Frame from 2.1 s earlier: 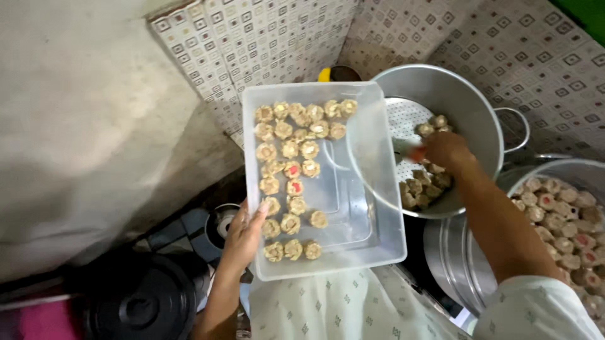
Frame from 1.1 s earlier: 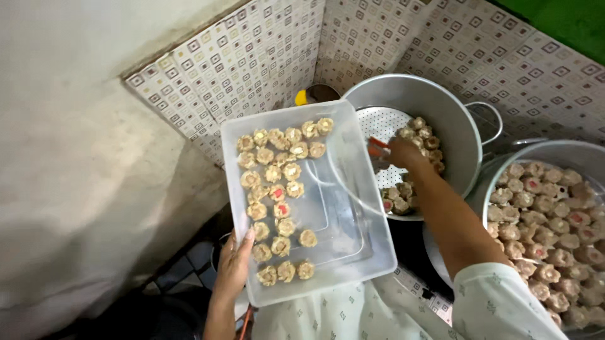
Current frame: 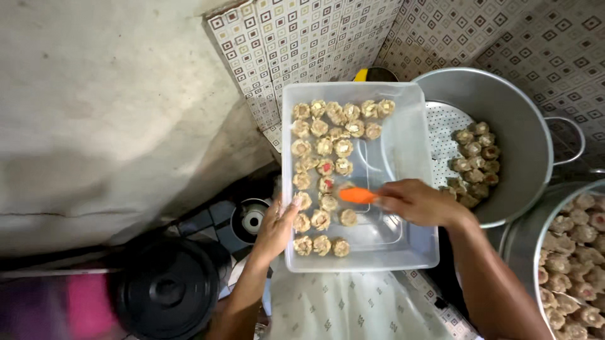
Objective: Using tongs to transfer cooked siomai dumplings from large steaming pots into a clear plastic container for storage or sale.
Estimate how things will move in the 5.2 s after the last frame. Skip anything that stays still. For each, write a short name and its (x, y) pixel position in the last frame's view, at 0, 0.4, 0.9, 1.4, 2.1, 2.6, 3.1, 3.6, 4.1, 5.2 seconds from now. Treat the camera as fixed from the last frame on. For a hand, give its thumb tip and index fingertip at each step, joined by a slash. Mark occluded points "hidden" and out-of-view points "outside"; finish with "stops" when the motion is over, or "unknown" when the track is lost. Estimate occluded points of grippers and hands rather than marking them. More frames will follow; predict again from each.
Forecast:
orange tongs: (361, 195) (379, 186) (365, 200) (466, 159) (489, 136) (371, 176) (472, 130) (457, 182) (461, 147) (396, 143)
siomai dumpling: (345, 189) (345, 193) (341, 213) stops
siomai dumpling: hidden hidden hidden hidden (466, 129) (344, 189) stops
right hand: (382, 199)/(381, 205) (388, 198)/(387, 188) (384, 210)/(383, 202) (466, 163)/(488, 163) (492, 151)/(498, 133) (379, 193)/(376, 176) (467, 142)/(492, 145) (467, 178)/(471, 178) (472, 160)/(478, 155) (414, 160)/(414, 144)

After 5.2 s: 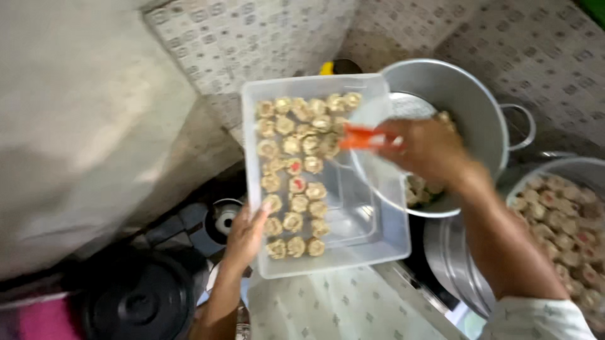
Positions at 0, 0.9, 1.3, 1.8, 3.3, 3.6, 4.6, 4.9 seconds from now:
orange tongs: (365, 139) (429, 115) (385, 114) (439, 76) (437, 126) (370, 131) (426, 97) (362, 164)
siomai dumpling: hidden (420, 113) (368, 111) (355, 118) stops
siomai dumpling: hidden hidden hidden hidden (407, 122) (356, 130) (358, 133) (357, 136)
siomai dumpling: hidden hidden hidden hidden hidden hidden (416, 87) (344, 159)
right hand: (383, 155)/(382, 139) (434, 123)/(438, 116) (396, 129)/(399, 113) (441, 91)/(459, 79) (445, 139)/(447, 117) (381, 137)/(368, 117) (429, 118)/(424, 121) (379, 176)/(374, 196)

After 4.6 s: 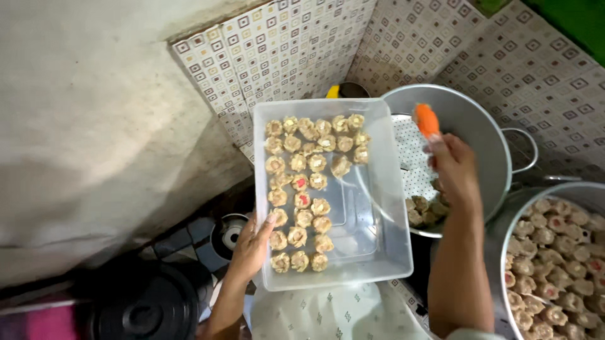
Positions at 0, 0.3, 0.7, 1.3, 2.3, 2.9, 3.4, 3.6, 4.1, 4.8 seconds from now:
orange tongs: (427, 123) (364, 184) (374, 194) (347, 194) (422, 206) (427, 167) (462, 156) (469, 178) (361, 187) (443, 179)
siomai dumpling: (418, 113) (347, 179) (345, 181) (332, 178) stops
clump of siomai dumplings: hidden hidden hidden hidden hidden (416, 168) (441, 141) (436, 159) (338, 207) (334, 204)
right hand: (430, 142)/(426, 145) (380, 196)/(376, 215) (384, 208)/(390, 208) (355, 212)/(368, 199) (429, 208)/(440, 204) (433, 176)/(444, 171) (471, 167)/(477, 159) (474, 193)/(486, 179) (373, 196)/(380, 188) (447, 181)/(458, 178)

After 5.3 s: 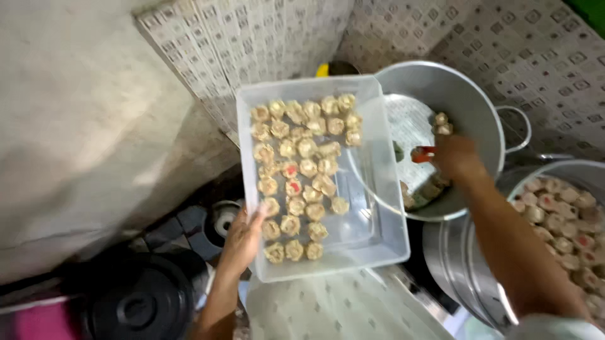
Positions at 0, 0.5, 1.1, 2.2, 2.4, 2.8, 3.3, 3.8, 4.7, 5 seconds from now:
orange tongs: (423, 154) (366, 165) (410, 181) (364, 157) (395, 128) (404, 176) (410, 164) (415, 151) (405, 155) (424, 135)
siomai dumpling: (418, 154) (353, 166) (342, 173) stops
right hand: (441, 155)/(443, 153) (380, 175)/(377, 158) (420, 182)/(434, 179) (383, 162)/(387, 160) (405, 141)/(411, 124) (407, 183)/(422, 181) (402, 186)/(410, 189) (414, 150)/(437, 152) (411, 162)/(417, 151) (431, 146)/(438, 135)

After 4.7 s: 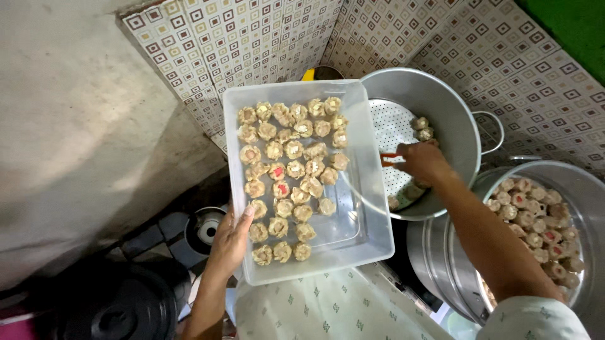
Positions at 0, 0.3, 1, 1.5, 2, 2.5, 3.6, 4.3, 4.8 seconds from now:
orange tongs: (389, 160) (407, 140) (354, 185) (398, 198) (401, 176) (355, 181) (409, 161) (386, 167) (395, 157)
red-topped siomai dumpling: hidden (390, 137) (332, 193) (334, 194) stops
right hand: (395, 166)/(400, 155) (414, 150)/(420, 140) (370, 196)/(373, 179) (402, 192)/(415, 195) (411, 188)/(418, 180) (366, 190)/(375, 175) (412, 166)/(421, 158) (384, 175)/(393, 169) (405, 168)/(403, 153)

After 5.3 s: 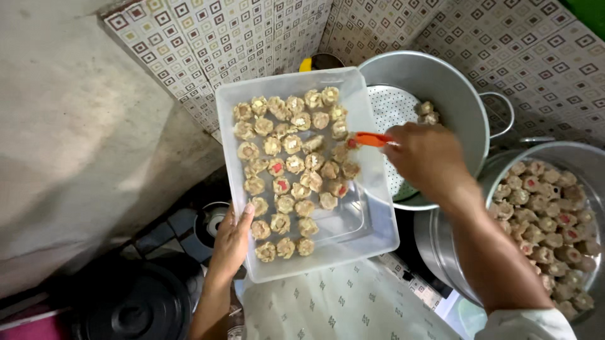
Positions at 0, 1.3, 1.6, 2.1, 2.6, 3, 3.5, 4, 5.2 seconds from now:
orange tongs: (372, 140) (416, 158) (330, 220) (330, 235) (440, 102) (425, 107) (445, 91) (332, 219) (346, 190)
red-topped siomai dumpling: hidden (394, 152) (323, 222) (320, 235) (322, 235) (323, 234) (324, 233) (317, 237) (319, 238)
siomai dumpling: hidden hidden hidden (424, 107) (424, 107) (421, 108) (429, 83) (325, 220) (321, 214)
left hand: (253, 199)/(246, 186) (248, 204)/(249, 189) (250, 195)/(245, 184) (249, 201)/(247, 186) (248, 206)/(246, 191) (246, 207)/(247, 198) (250, 204)/(254, 195) (251, 199)/(248, 187) (251, 205)/(252, 197)
right hand: (384, 143)/(387, 137) (418, 179)/(419, 157) (353, 228)/(345, 206) (349, 242)/(343, 222) (453, 107)/(462, 112) (429, 111)/(437, 111) (451, 103)/(456, 93) (354, 228)/(349, 212) (360, 199)/(351, 184)

